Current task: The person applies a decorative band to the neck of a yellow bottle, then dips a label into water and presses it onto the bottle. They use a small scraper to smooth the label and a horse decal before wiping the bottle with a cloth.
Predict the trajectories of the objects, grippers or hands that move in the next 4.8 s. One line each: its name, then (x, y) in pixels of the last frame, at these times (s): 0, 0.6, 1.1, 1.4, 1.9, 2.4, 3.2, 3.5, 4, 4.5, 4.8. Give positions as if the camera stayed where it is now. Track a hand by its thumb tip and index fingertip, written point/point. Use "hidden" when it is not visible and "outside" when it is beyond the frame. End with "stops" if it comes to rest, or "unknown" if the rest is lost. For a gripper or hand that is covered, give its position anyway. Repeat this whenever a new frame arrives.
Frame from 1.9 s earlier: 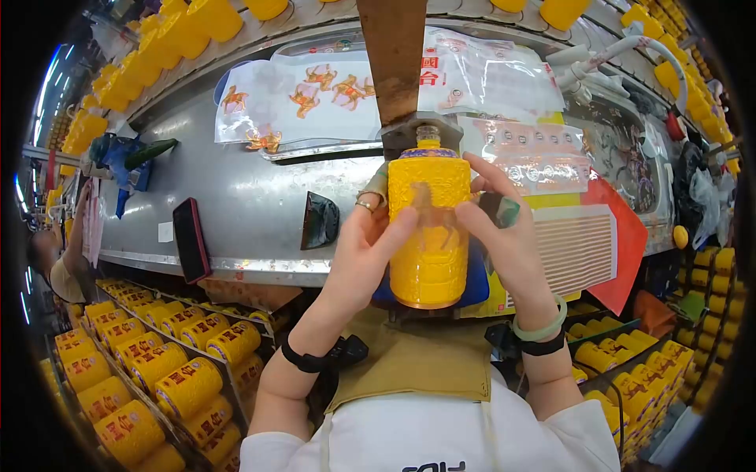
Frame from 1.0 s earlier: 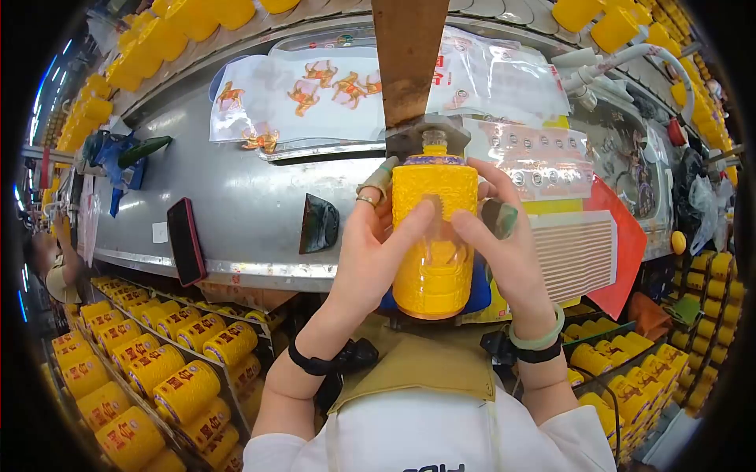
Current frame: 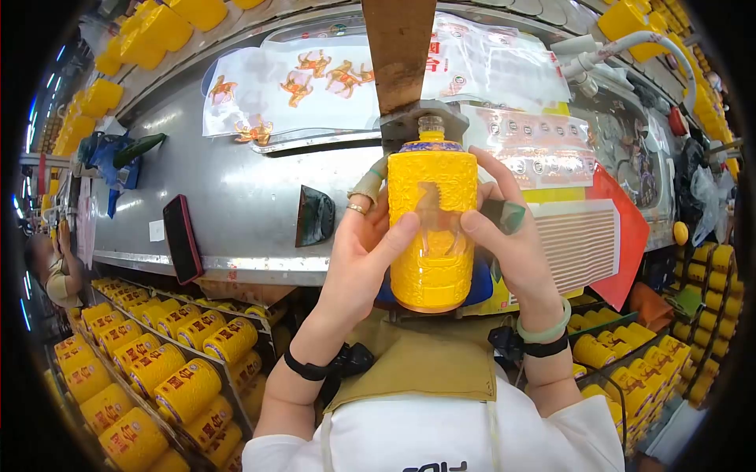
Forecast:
small green scraper: (504, 216) (504, 216) (507, 214) (508, 213) (503, 214) (502, 213) (439, 194) (463, 145) (498, 188) (502, 200) (500, 202)
left hand: (414, 217)/(394, 165) (407, 217)/(391, 164) (405, 220)/(386, 165) (429, 247)/(392, 173) (428, 246)/(393, 173) (430, 247)/(394, 176) (430, 249)/(398, 176) (432, 249)/(398, 176) (422, 229)/(390, 163) (422, 211)/(399, 149) unknown
right hand: (459, 217)/(471, 155) (458, 217)/(470, 154) (467, 210)/(472, 156) (471, 205)/(472, 157) (459, 217)/(469, 156) (453, 214)/(471, 154) (476, 197)/(449, 163) (483, 169)/(461, 135) (513, 181)/(505, 148) (445, 209)/(466, 154) (442, 212)/(466, 156)

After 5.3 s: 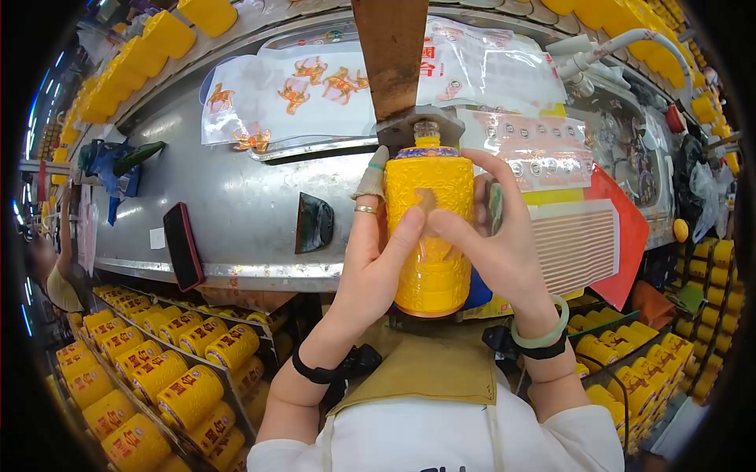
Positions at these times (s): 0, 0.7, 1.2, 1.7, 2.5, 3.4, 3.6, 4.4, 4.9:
small green scraper: (494, 208) (493, 210) (490, 192) (443, 174) (518, 209) (507, 212) (507, 208) (406, 209) (424, 294)
right hand: (437, 218)/(462, 155) (438, 217)/(464, 160) (483, 187)/(486, 137) (475, 191)/(446, 154) (485, 197)/(476, 163) (503, 209)/(499, 171) (507, 212)/(519, 176) (429, 245)/(411, 219) (454, 305)/(435, 297)

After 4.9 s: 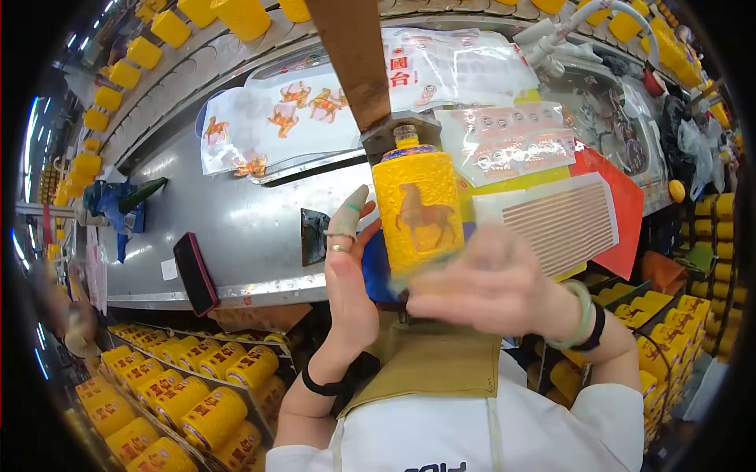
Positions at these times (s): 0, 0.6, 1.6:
small green scraper: (419, 276) (507, 218) (481, 200)
left hand: (329, 255)/(363, 192) (452, 285)/(398, 207) (391, 250)/(361, 182)
right hand: (449, 284)/(429, 277) (517, 207)/(513, 189) (443, 211)/(455, 180)

